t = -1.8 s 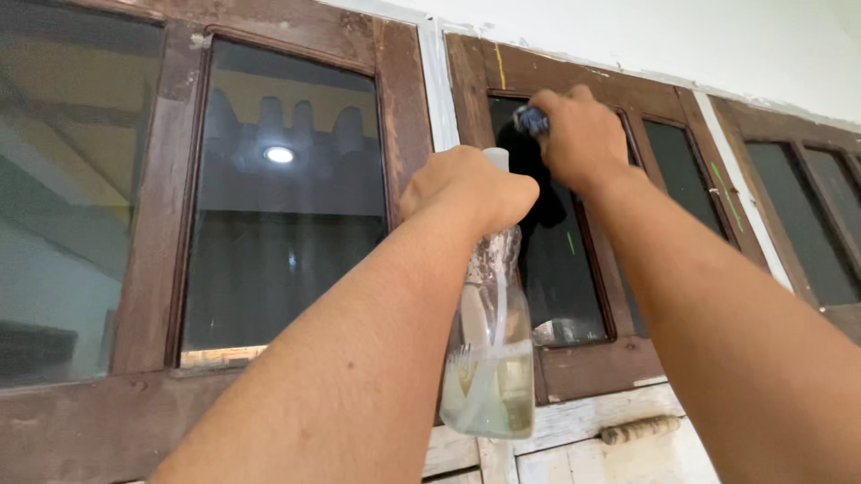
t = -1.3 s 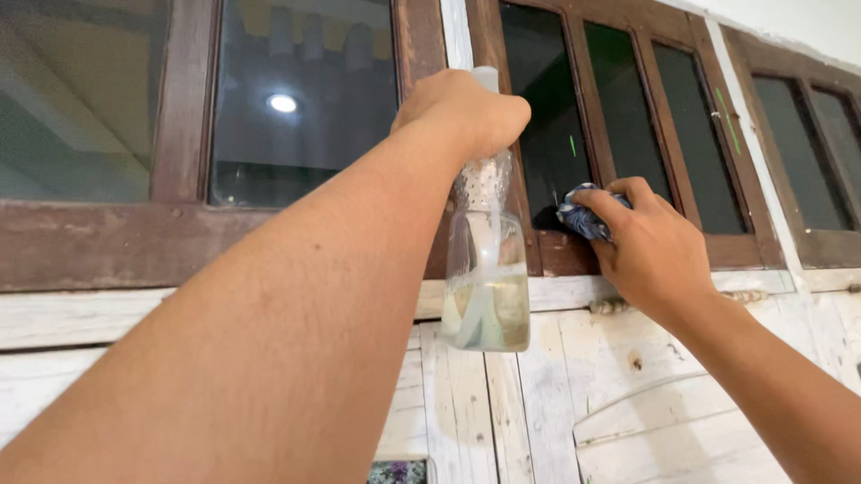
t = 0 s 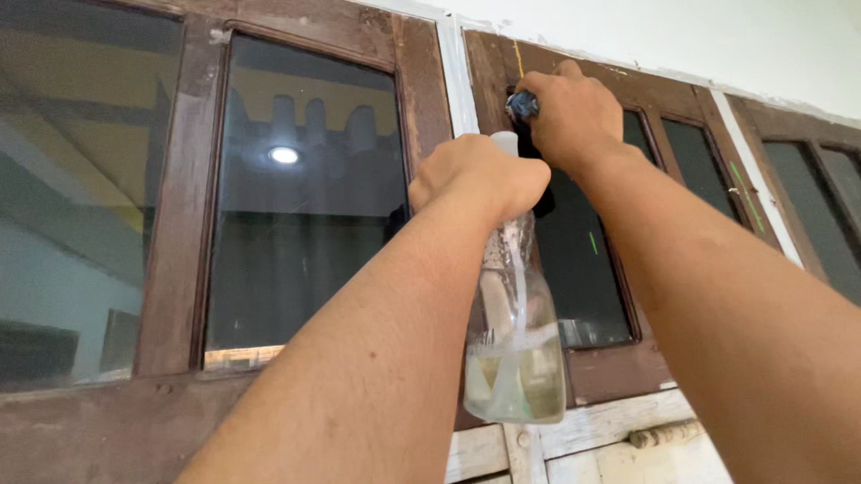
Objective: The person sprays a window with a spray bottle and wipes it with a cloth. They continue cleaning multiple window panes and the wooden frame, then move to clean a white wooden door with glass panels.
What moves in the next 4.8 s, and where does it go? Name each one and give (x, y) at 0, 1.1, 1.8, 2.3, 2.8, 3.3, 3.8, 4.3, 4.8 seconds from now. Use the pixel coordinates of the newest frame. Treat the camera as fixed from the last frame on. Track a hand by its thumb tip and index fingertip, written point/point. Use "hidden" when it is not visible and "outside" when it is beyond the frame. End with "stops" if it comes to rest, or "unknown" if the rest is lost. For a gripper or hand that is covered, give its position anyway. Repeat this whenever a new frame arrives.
clear plastic spray bottle: (511, 289) (525, 305) (513, 305) (536, 347) (543, 347) (505, 267) (514, 248) (514, 255) (558, 322)
blue patterned cloth: (523, 106) (554, 79) (557, 249) (584, 275) (625, 266) (552, 192) (519, 60) (552, 90) (641, 209)
left hand: (526, 177)/(488, 168) (532, 185)/(493, 179) (520, 189)/(484, 182) (541, 239)/(506, 223) (550, 241)/(515, 227) (530, 159)/(486, 145) (521, 141)/(495, 145) (516, 137)/(487, 137) (585, 210)/(541, 204)
right hand: (540, 112)/(526, 87) (563, 90)/(558, 62) (582, 260)/(555, 227) (615, 286)/(583, 258) (637, 284)/(616, 253) (574, 207)/(555, 170) (530, 80)/(529, 53) (549, 99)/(550, 69) (631, 227)/(626, 195)

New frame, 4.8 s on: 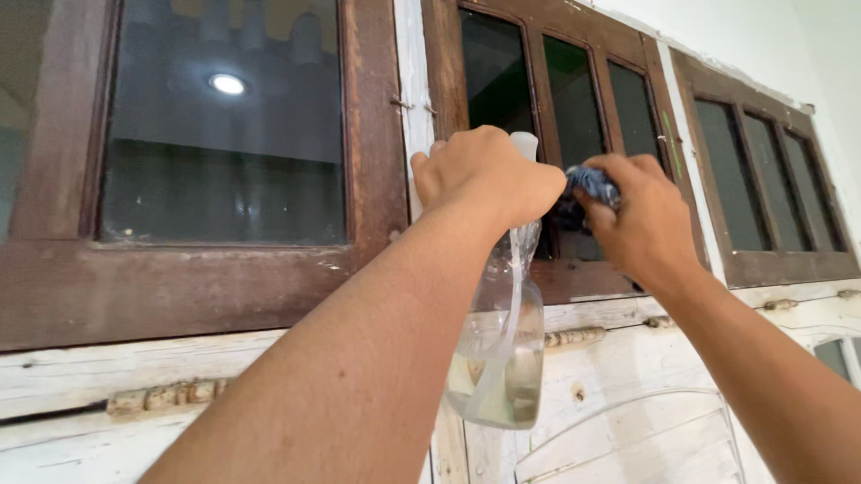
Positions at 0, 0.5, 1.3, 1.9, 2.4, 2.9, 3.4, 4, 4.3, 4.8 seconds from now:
clear plastic spray bottle: (509, 289) (525, 331) (525, 308) (530, 292) (525, 275) (543, 277) (532, 249) (552, 270) (553, 267) (545, 271)
blue patterned cloth: (591, 188) (585, 238) (594, 230) (549, 118) (583, 225) (560, 73) (597, 195) (581, 144) (588, 175) (625, 260)
left hand: (544, 185)/(502, 176) (545, 238)/(515, 234) (541, 217)/(517, 205) (546, 198)/(514, 192) (543, 183)/(517, 178) (547, 175)/(514, 176) (542, 159)/(514, 161) (567, 170)/(531, 178) (559, 174)/(532, 183) (560, 187)/(535, 188)
right hand: (580, 205)/(579, 174) (595, 257)/(589, 226) (602, 246)/(589, 207) (554, 116)/(547, 93) (579, 239)/(570, 213) (574, 84)/(567, 58) (610, 217)/(600, 185) (591, 162)/(585, 134) (600, 189)/(593, 166) (627, 274)/(613, 247)

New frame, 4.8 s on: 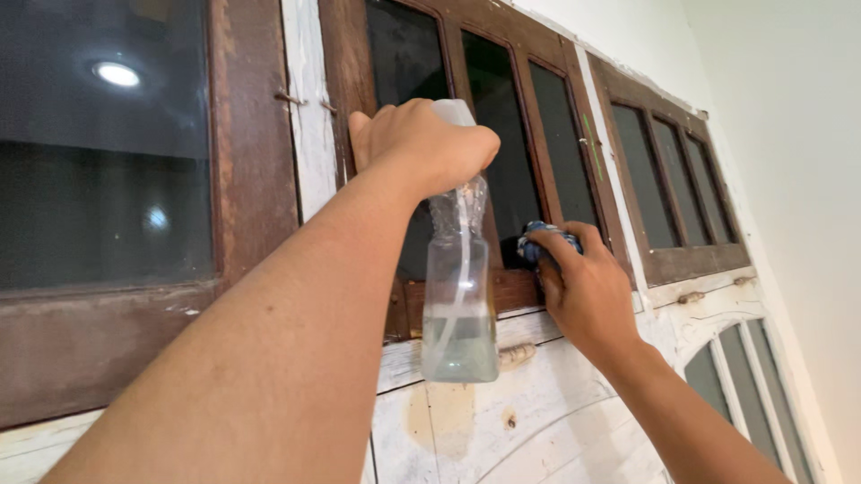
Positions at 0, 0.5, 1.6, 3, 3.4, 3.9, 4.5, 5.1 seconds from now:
clear plastic spray bottle: (459, 253) (443, 261) (484, 286) (518, 281) (521, 285) (531, 289) (528, 301) (519, 302)
blue patterned cloth: (542, 243) (511, 247) (601, 237) (597, 224) (577, 202) (592, 245) (585, 257) (605, 249)
left hand: (473, 163)/(450, 165) (467, 180)/(447, 177) (505, 196)/(473, 181) (521, 192)/(492, 189) (527, 186)/(491, 185) (534, 191)/(502, 187) (535, 204)/(505, 197) (537, 208)/(502, 198)
right hand: (545, 257)/(532, 229) (524, 271)/(505, 243) (598, 241)/(598, 221) (598, 225)/(588, 198) (584, 217)/(591, 191) (601, 263)/(583, 230) (606, 284)/(581, 249) (614, 262)/(606, 228)

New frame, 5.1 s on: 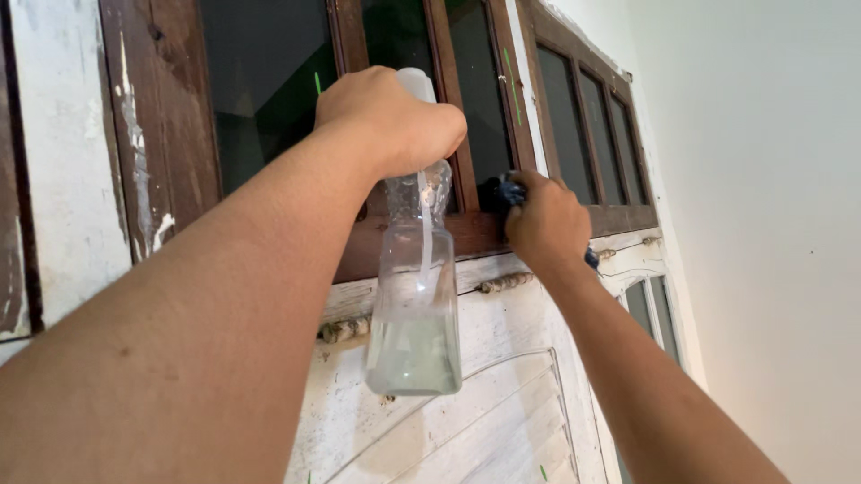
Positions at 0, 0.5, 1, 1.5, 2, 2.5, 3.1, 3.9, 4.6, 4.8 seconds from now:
clear plastic spray bottle: (417, 242) (428, 237) (427, 227) (416, 212) (423, 212) (417, 210) (435, 215) (419, 214) (418, 302) (437, 455)
blue patterned cloth: (511, 194) (490, 155) (484, 79) (459, 20) (503, 32) (494, 45) (474, 8) (473, 70) (522, 251) (535, 320)
left hand: (436, 136)/(403, 126) (438, 127)/(404, 112) (440, 113)/(406, 105) (428, 102)/(397, 89) (433, 99)/(402, 91) (423, 93)/(393, 84) (440, 100)/(407, 91) (425, 104)/(390, 93) (436, 176)/(410, 175) (463, 321)/(456, 304)
right hand: (519, 207)/(513, 172) (494, 168)/(491, 139) (494, 104)/(486, 69) (461, 38)/(464, 1) (500, 47)/(478, 10) (497, 71)/(487, 35) (474, 31)/outside (478, 105)/(469, 62) (529, 247)/(511, 212) (550, 315)/(539, 277)

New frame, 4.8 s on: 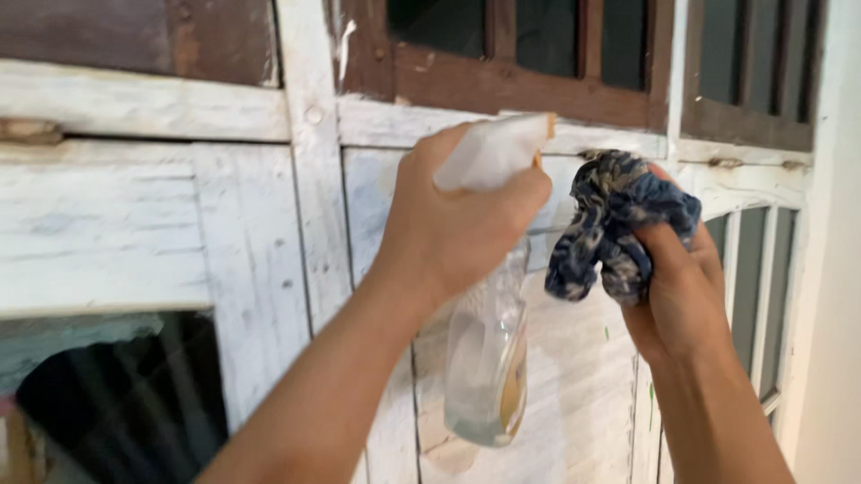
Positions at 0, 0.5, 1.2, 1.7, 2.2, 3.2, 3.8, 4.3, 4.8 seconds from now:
clear plastic spray bottle: (492, 289) outside outside outside outside hidden hidden hidden hidden
blue patterned cloth: (619, 223) (495, 476) outside outside outside outside outside hidden hidden
left hand: (541, 174)/(538, 167) outside outside outside outside unknown
right hand: (638, 219)/(636, 181) (541, 460)/(500, 429) (426, 483)/(390, 442) outside/(286, 478) outside outside unknown

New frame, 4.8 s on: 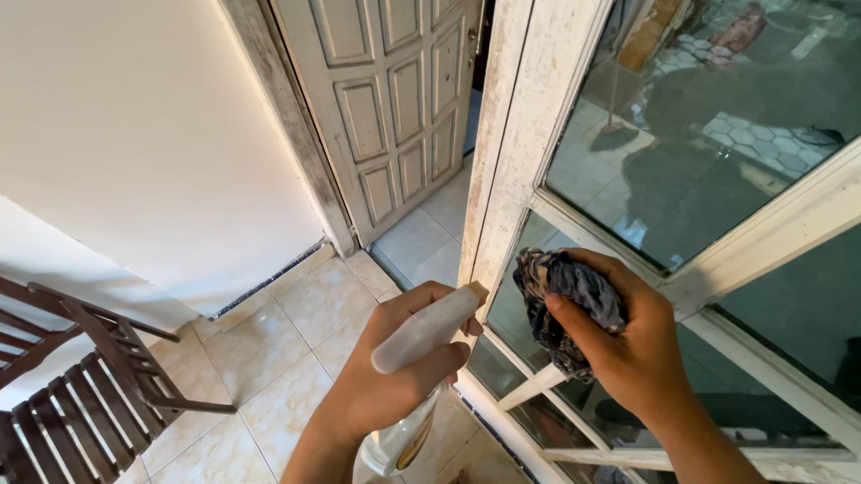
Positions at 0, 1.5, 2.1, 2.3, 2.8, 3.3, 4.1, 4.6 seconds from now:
clear plastic spray bottle: (414, 383) (562, 258) (584, 200) (562, 212) (578, 228) (605, 257) (674, 286) (828, 337)
blue patterned cloth: (568, 307) (686, 272) (805, 207) (798, 247) (796, 278) (799, 275) outside outside
left hand: (460, 354)/(477, 319) (598, 255)/(626, 195) (646, 182)/(709, 157) (615, 191)/(675, 179) (643, 224)/(706, 222) (676, 264)/(705, 279) (773, 291)/(849, 308) outside
right hand: (553, 301)/(560, 263) (656, 275)/(707, 188) (830, 180)/outside (842, 223)/outside (824, 257)/outside (775, 285)/outside outside outside

